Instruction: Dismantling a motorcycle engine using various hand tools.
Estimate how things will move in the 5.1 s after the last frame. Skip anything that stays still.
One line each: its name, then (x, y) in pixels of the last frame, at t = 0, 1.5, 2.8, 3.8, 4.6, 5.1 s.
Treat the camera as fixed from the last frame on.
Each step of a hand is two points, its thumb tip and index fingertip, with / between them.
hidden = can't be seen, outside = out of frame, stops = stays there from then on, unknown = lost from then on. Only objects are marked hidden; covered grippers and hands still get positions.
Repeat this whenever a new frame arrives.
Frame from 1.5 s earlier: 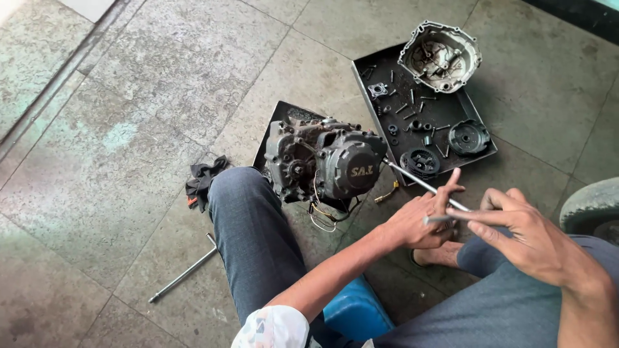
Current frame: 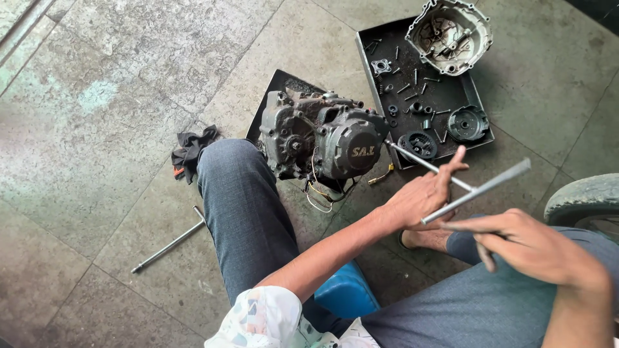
left hand: (450, 212)/(458, 155) (440, 210)/(460, 167) (438, 203)/(460, 154) (441, 194)/(451, 149) (439, 203)/(455, 154) (440, 207)/(451, 159)
right hand: (485, 240)/(448, 223) (504, 201)/(503, 181) (514, 193)/(514, 162) (476, 238)/(438, 221) (490, 222)/(479, 214) (475, 244)/(439, 221)

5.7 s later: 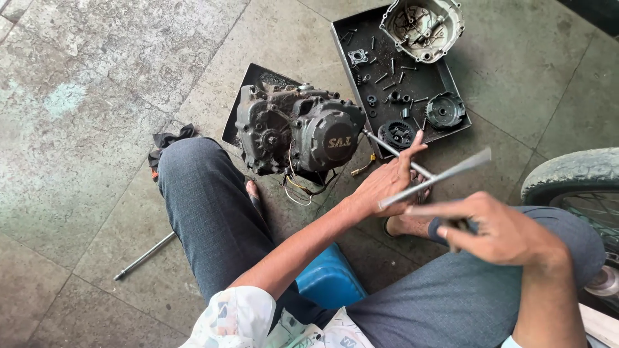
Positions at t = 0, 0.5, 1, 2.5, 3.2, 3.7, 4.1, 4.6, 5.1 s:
left hand: (414, 194)/(420, 143) (413, 199)/(421, 152) (412, 197)/(422, 145) (412, 200)/(422, 148) (414, 193)/(420, 159) (412, 204)/(432, 174) (410, 197)/(431, 160) (417, 188)/(425, 150) (416, 188)/(430, 151)
right hand: (440, 235)/(404, 207) (458, 198)/(444, 150) (469, 196)/(465, 177) (450, 226)/(426, 179) (431, 244)/(393, 212) (426, 235)/(399, 193) (462, 204)/(461, 170) (443, 216)/(437, 197) (437, 240)/(411, 224)

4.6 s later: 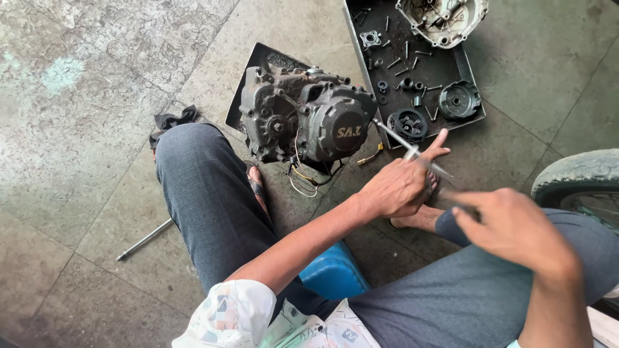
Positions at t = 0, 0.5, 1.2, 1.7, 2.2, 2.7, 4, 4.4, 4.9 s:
T-handle socket wrench: (426, 161) (425, 158) (424, 148) (424, 161) (423, 212) (392, 216) (383, 203) (378, 202) (378, 206)
long engine cover bolt: hidden hidden hidden hidden (382, 121) (415, 137) (426, 101) (434, 118) hidden
left hand: (428, 182)/(439, 143) (428, 182)/(444, 144) (429, 179)/(456, 147) (438, 209)/(460, 164) (434, 266)/(470, 244) (409, 265)/(443, 237) (389, 237)/(396, 204) (384, 233)/(388, 208) (383, 237)/(389, 211)
right hand: (455, 213)/(449, 192) (449, 239)/(421, 221) (512, 122)/(504, 119) (382, 124)/(382, 117) (382, 121)/(385, 119) (418, 132)/(420, 131) (421, 104)/(429, 102) (433, 117)/(438, 115) (427, 131)/(433, 128)

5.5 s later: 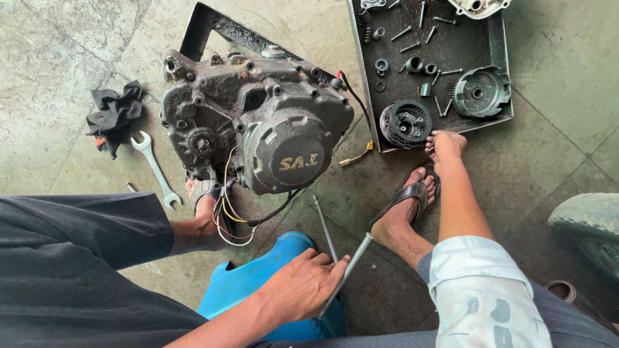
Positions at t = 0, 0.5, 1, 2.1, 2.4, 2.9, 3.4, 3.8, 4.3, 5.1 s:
T-handle socket wrench: (331, 246) (329, 246) (332, 247) (330, 251) (325, 252) (318, 252) (320, 254) (314, 258) (317, 257) (311, 253)
black metal parts tray: (431, 60) (431, 60) (431, 60) (431, 60) (440, 59) (442, 47) (444, 50) (450, 66) (458, 75) (458, 75)
long engine cover bolt: hidden (446, 137) (450, 135) hidden hidden hidden hidden hidden (417, 150) (436, 128)
left hand: (324, 290)/(341, 255) (322, 287)/(339, 254) (323, 288)/(341, 257) (327, 281)/(334, 268) (321, 282)/(326, 275) (325, 282)/(323, 275) (328, 287)/(319, 283) (320, 290)/(316, 283) (316, 287)/(320, 276) (319, 282)/(317, 274)
right hand: (438, 135)/(433, 132) (488, 139)/(455, 125) (497, 132)/(462, 119) (450, 108)/(442, 118) (375, 123)/(390, 122) (386, 120)/(392, 122) (428, 152)/(436, 152) (446, 168)/(458, 166) (421, 129)/(409, 135) (424, 129)/(434, 119)

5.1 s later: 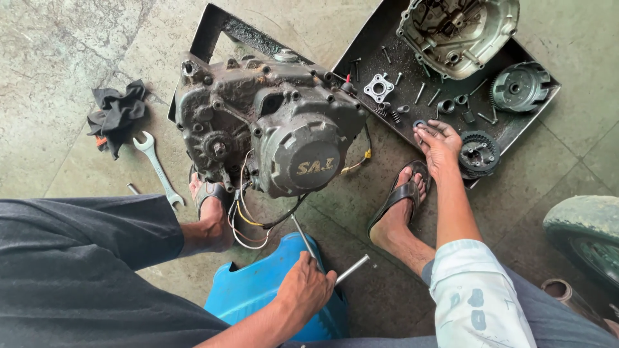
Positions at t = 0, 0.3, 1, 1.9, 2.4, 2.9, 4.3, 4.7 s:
T-handle socket wrench: (312, 256) (310, 251) (313, 263) (311, 251) (361, 294) (360, 289) (396, 276) (440, 288)
long engine cover bolt: (431, 130) (430, 115) (382, 65) hidden hidden hidden hidden hidden
left hand: (321, 285)/(319, 277) (320, 284)/(319, 275) (327, 278)/(311, 277) (331, 278)/(318, 274) (363, 336)/(368, 304) (359, 327)/(366, 294) (369, 312)/(412, 263) (388, 318)/(437, 258)
right hand: (420, 131)/(430, 122) (419, 116)/(425, 108) (375, 67)/(380, 59) (426, 70)/(426, 55) (420, 305)/(397, 289) (380, 302)/(392, 287) (412, 321)/(408, 302) (448, 312)/(447, 284)

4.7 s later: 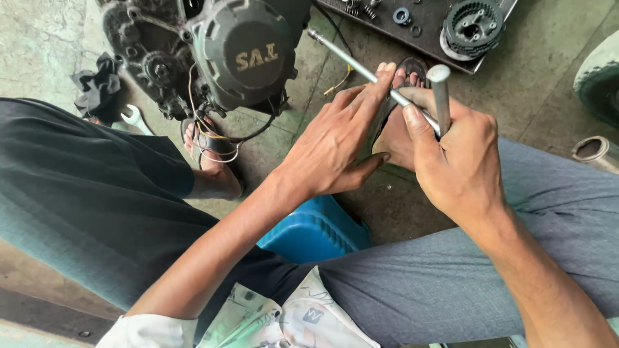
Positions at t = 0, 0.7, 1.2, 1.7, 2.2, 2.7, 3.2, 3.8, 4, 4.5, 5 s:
T-handle socket wrench: (401, 100) (386, 87) (385, 81) (391, 94) (382, 93) (384, 130) (374, 113) (362, 120) (365, 119) (384, 113) (410, 110)
left hand: (375, 163)/(385, 65) (381, 160)/(349, 53) (372, 178)/(356, 79) (355, 176)/(381, 106) (347, 187)/(361, 118) (354, 170)/(315, 114) (351, 154)/(305, 86) (349, 149)/(304, 89) (347, 147)/(311, 91) (339, 91)/(358, 78) (342, 91)/(357, 77)
right hand: (408, 110)/(405, 91) (403, 95)/(399, 78) (417, 86)/(411, 76) (407, 95)/(404, 88) (417, 91)/(418, 98) (404, 128)/(387, 131) (383, 111)/(372, 113) (383, 120)/(364, 118) (369, 123)/(342, 138) (422, 144)/(400, 108) (481, 133)/(483, 85)

